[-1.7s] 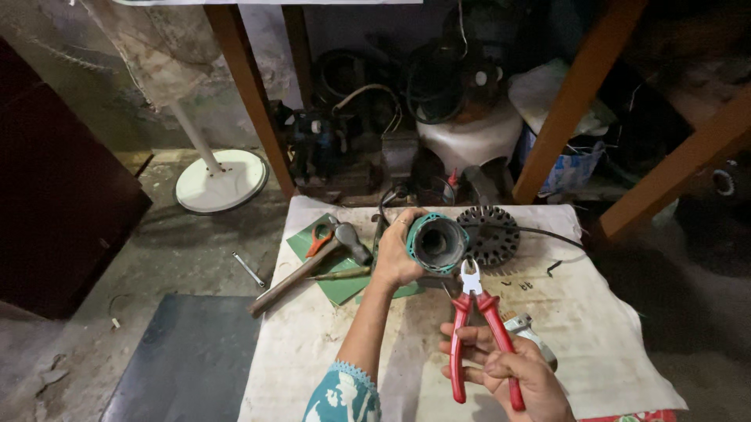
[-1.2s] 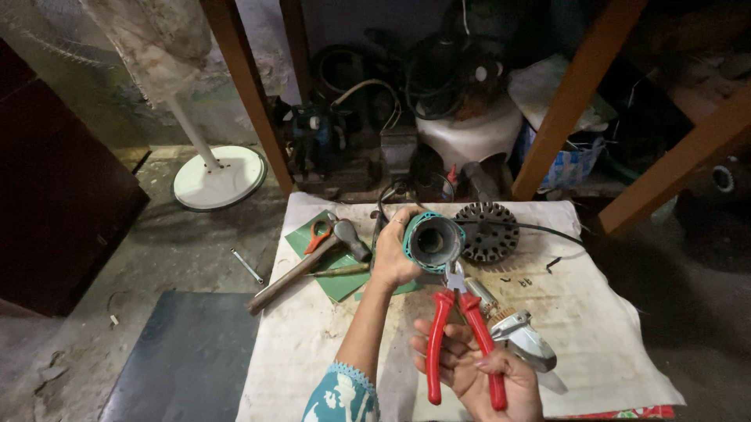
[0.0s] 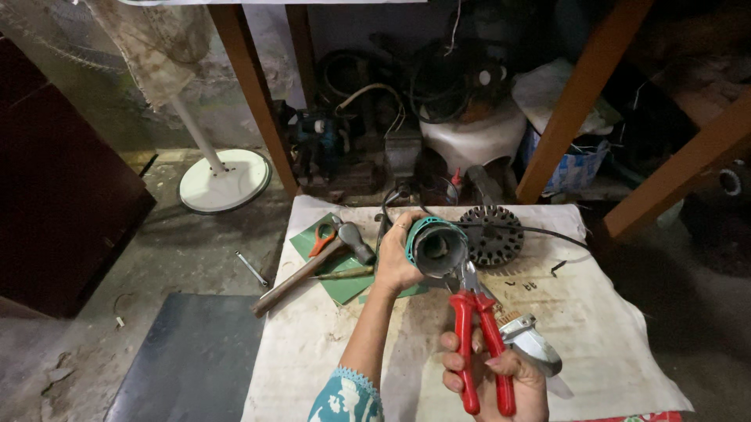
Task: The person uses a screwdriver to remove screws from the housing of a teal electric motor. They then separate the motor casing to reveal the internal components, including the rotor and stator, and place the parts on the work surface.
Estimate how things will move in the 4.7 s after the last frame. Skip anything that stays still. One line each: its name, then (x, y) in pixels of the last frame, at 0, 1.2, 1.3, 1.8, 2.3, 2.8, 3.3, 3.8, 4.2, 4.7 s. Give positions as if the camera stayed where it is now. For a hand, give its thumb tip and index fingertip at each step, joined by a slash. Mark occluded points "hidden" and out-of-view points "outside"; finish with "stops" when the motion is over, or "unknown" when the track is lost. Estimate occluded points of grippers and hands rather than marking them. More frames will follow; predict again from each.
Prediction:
red-handled pliers: (475, 319) (463, 363) (447, 360) (467, 354) (452, 350) (436, 346) stops
dark gray plastic ring insert: (440, 251) (422, 320) (408, 322) (405, 315) (405, 315) (405, 318) (442, 312) (468, 308) (459, 315) (446, 311)
right hand: (497, 366)/(462, 318) (488, 398)/(467, 385) (471, 389)/(448, 380) (467, 377)/(456, 361) (411, 355)/(410, 314) (407, 340)/(391, 312) (458, 305)/(450, 293) (485, 320)/(478, 286) (460, 317)/(463, 297) (440, 320)/(447, 295)

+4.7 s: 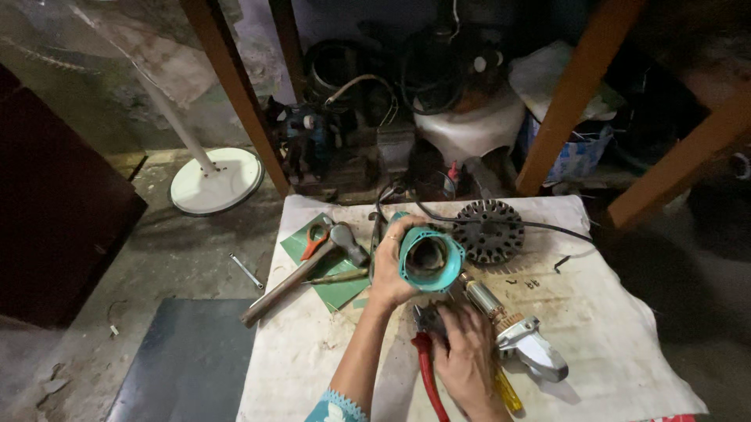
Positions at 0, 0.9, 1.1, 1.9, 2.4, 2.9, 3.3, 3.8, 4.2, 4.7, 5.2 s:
teal motor housing: (428, 257) (435, 262) (437, 264) (431, 264) (422, 258) (419, 255) (437, 244) (436, 233) stops
dark gray plastic ring insert: (444, 320) (439, 329) (439, 329) (439, 329) (439, 329) (439, 324) (444, 329) (458, 315) (451, 240) (436, 233) (436, 233)
left hand: (445, 265)/(425, 225) (456, 278)/(435, 240) (459, 279)/(440, 242) (442, 272)/(426, 238) (436, 259)/(413, 224) (435, 263)/(414, 223) (444, 256)/(426, 219) (447, 257)/(423, 213) (441, 251)/(423, 213) stops
right hand: (437, 330)/(444, 303) (457, 277)/(466, 270) (460, 274)/(466, 272) (432, 278)/(431, 265) (435, 336)/(447, 314) (434, 347)/(445, 317) (435, 346)/(444, 327) (447, 342)/(455, 333) (432, 265)/(480, 232) (416, 255)/(472, 217) (415, 254)/(465, 220)

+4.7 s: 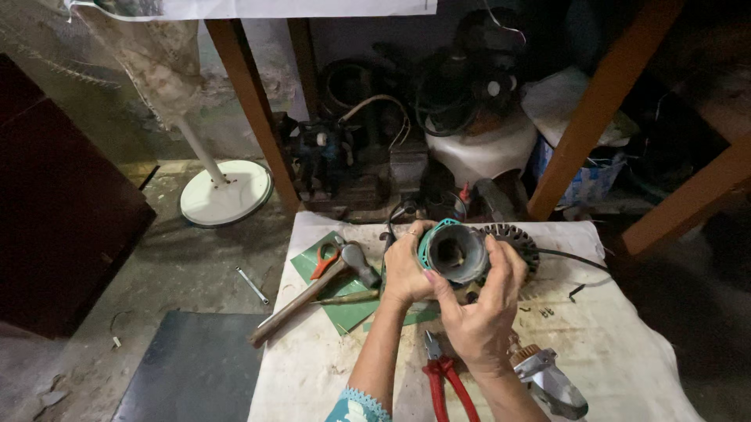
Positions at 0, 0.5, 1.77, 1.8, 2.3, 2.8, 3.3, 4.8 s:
left hand: (450, 266)/(435, 228) (453, 265)/(435, 227) (458, 273)/(437, 230) (457, 272)/(438, 229) (461, 279)/(442, 232) (458, 275)/(439, 231) (456, 269)/(441, 232) (459, 274)/(439, 234)
right hand: (432, 274)/(493, 238) (431, 273)/(485, 240) (435, 283)/(488, 225) (435, 283)/(487, 223) (445, 278)/(457, 227) (458, 307)/(458, 232) (446, 297)/(464, 226) (443, 299)/(471, 237)

